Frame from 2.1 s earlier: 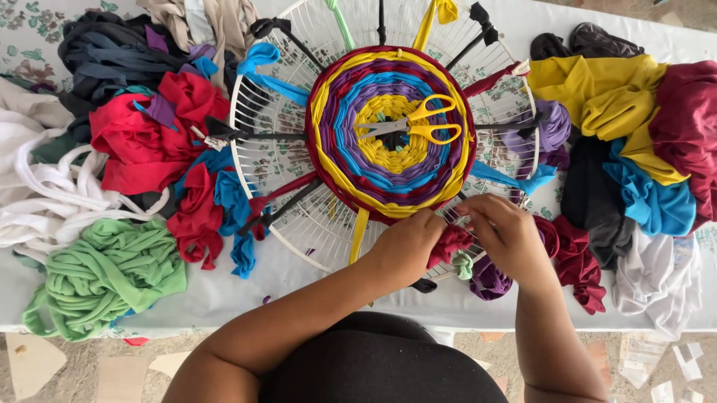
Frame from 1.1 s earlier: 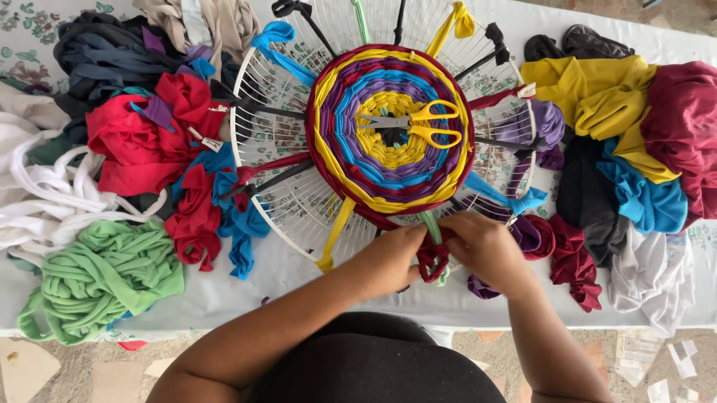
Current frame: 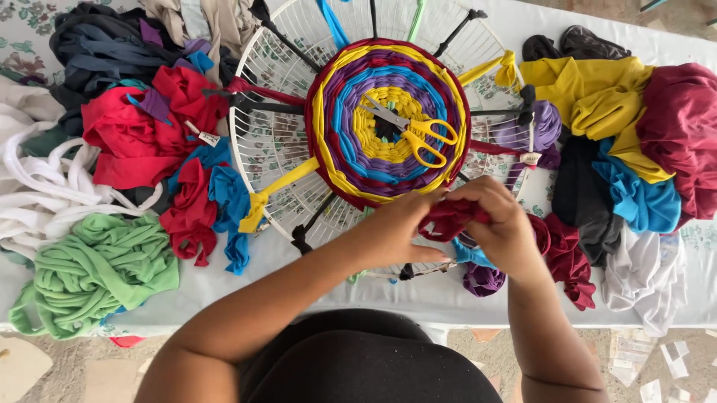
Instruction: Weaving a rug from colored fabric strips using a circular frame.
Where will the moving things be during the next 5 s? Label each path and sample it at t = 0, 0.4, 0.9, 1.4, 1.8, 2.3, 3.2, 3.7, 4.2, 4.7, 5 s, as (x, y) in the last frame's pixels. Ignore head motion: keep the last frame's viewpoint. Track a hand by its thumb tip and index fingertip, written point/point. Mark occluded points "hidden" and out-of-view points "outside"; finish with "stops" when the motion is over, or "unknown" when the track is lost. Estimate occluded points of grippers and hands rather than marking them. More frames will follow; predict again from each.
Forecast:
maroon fabric strip: (450, 218) (435, 242) (411, 251) (404, 249) (506, 211) (521, 203) (428, 239) (404, 240) (482, 198) (446, 223) (432, 245)
left hand: (447, 262)/(453, 197) (421, 248)/(433, 231) (400, 243)/(403, 220) (396, 244)/(404, 215) (369, 229)/(371, 216) (403, 226)/(400, 214) (418, 245)/(423, 230) (403, 236)/(415, 226) (370, 228)/(379, 202) (451, 232)/(450, 203) (423, 249)/(434, 230)
right hand: (467, 225)/(453, 197) (468, 195)/(450, 197) (422, 252)/(403, 197) (418, 234)/(409, 219) (524, 197)/(517, 193) (539, 192)/(532, 198) (441, 231)/(427, 211) (412, 248)/(408, 218) (488, 197)/(480, 188) (453, 230)/(444, 205) (454, 213)/(445, 205)

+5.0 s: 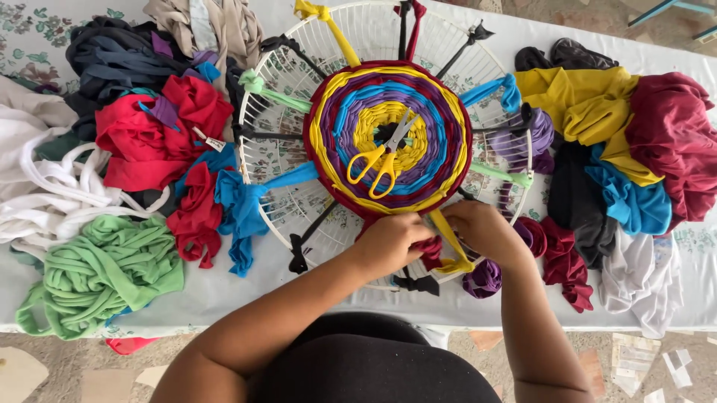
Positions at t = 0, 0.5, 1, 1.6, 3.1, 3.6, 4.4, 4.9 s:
maroon fabric strip: (430, 251) (425, 245) (420, 238) (450, 219) (416, 245) (469, 222) (422, 255) (431, 249)
left hand: (422, 255)/(432, 236) (399, 246)/(397, 221) (366, 237)/(382, 214) (429, 254)/(424, 197) (395, 234)/(409, 226) (371, 252)/(372, 220) (409, 257)/(411, 249) (412, 256)/(418, 248)
right hand: (452, 219)/(443, 211) (399, 255)/(394, 215) (430, 247)/(420, 222) (450, 225)/(454, 214) (418, 248)/(417, 231) (473, 209)/(469, 202) (434, 241)/(420, 220) (427, 258)/(418, 238)

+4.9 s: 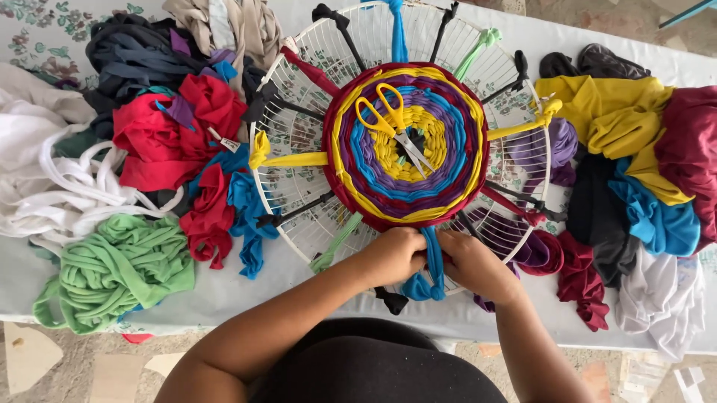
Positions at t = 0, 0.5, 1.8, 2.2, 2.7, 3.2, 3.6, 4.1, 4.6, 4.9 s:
maroon fabric strip: (444, 259) (483, 252) (461, 252) (436, 260) (409, 270) (510, 217) (449, 250) (434, 258) (439, 269) (448, 271)
left hand: (424, 265)/(431, 256) (351, 211)/(355, 200) (469, 255)/(468, 242) (418, 246)/(415, 240) (418, 236)/(424, 220) (371, 242)/(369, 203) (436, 257)/(445, 230) (403, 261)/(402, 256) (408, 276)/(422, 282) (423, 281)/(437, 278)
right hand: (439, 267)/(431, 246) (489, 247)/(485, 249) (506, 220)/(488, 201) (459, 267)/(444, 233) (426, 250)/(428, 234) (514, 208)/(513, 204) (460, 259)/(451, 237) (444, 255)/(429, 236) (431, 242)/(424, 241) (440, 242)/(437, 236)

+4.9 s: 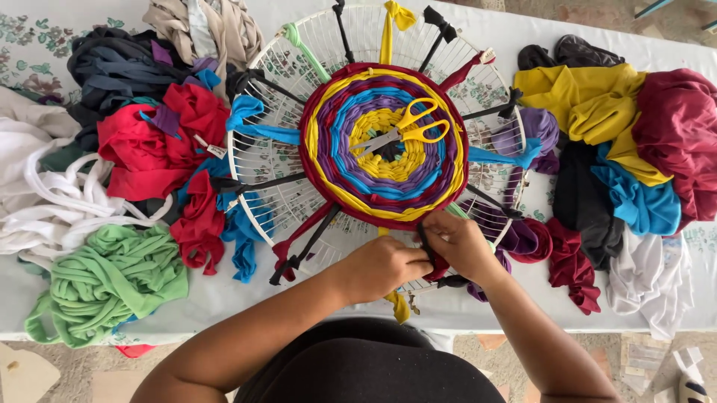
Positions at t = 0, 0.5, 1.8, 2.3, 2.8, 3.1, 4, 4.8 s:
maroon fabric strip: (435, 263) (440, 241) (415, 283) (421, 280) (452, 213) (448, 208) (473, 192) (467, 185)
left hand: (410, 275)/(424, 270) (394, 275)/(400, 264) (402, 251)/(409, 248) (396, 253)/(406, 237) (369, 254)/(360, 248) (426, 227)/(421, 208) (456, 204)/(456, 196) (459, 185)/(455, 174)
right hand: (427, 236)/(424, 230) (434, 245)/(432, 229) (428, 243)/(424, 234) (433, 243)/(423, 224) (470, 219)/(450, 211) (463, 201)/(458, 201) (479, 199)/(478, 178) (469, 193)/(462, 184)

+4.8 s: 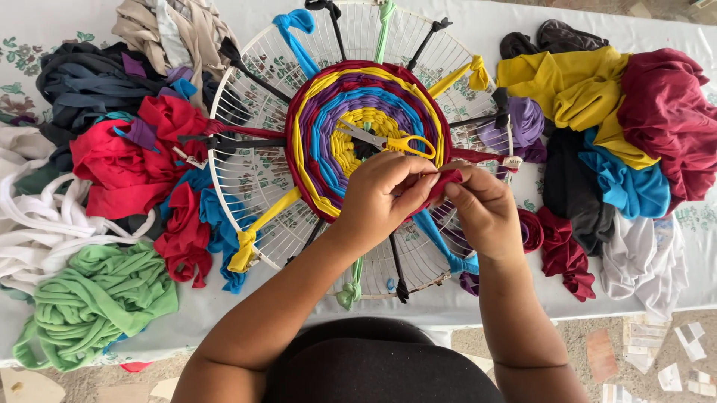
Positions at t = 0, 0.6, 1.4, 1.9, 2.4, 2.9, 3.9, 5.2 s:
maroon fabric strip: (446, 180) (445, 180) (451, 182) (451, 180) (446, 184) (436, 180) (438, 185) (420, 182)
left hand: (437, 181)/(432, 171) (437, 179)/(432, 170) (445, 201)/(442, 188) (443, 192)/(428, 186) (444, 196)/(435, 184) (429, 188)/(431, 179) (430, 196)/(428, 189) (412, 187)/(407, 175)
right hand: (450, 187)/(443, 179) (445, 189)/(449, 179) (450, 188)/(459, 185) (453, 182)/(462, 178) (452, 189)/(457, 178) (440, 197)/(440, 185) (445, 191)/(449, 180) (442, 191)/(433, 180)

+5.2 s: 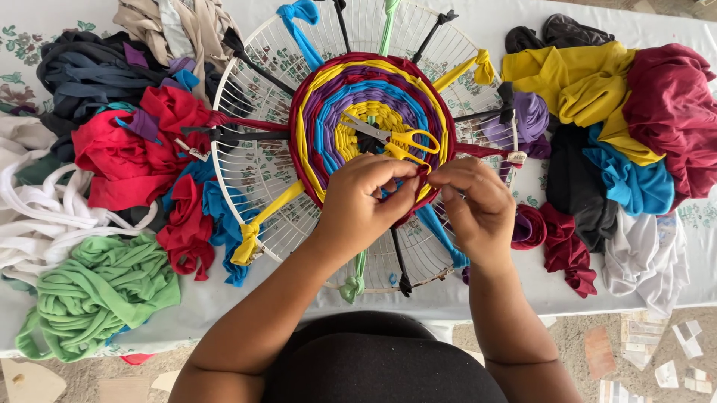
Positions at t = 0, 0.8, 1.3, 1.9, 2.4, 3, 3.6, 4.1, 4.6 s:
yellow-handled scissors: (391, 139) (433, 184) (417, 186) (425, 188) (427, 188) (436, 170) (424, 142) stops
maroon fabric strip: (425, 179) (390, 183) (392, 184) (395, 186) (396, 185) (388, 184) (402, 181) (448, 184) (429, 204)
rolled ball of maroon and purple fabric strip: (528, 227) (528, 227) (528, 227) (528, 227) (528, 227) (528, 227) (528, 227) (541, 220) (463, 202)
left hand: (417, 184)/(412, 171) (384, 164)/(385, 158) (385, 164)/(385, 163) (391, 162)/(391, 162) (391, 162)/(390, 160) (382, 163)/(386, 160) (385, 166)/(396, 162) (438, 194)/(437, 193) (449, 216)/(449, 186)
right hand: (446, 189)/(438, 177) (425, 220)/(434, 180) (416, 223)/(426, 175) (420, 218)/(434, 181) (423, 218)/(435, 185) (433, 204)/(445, 157) (560, 213)/(555, 197) (532, 234)/(538, 204) (422, 243)/(446, 184)

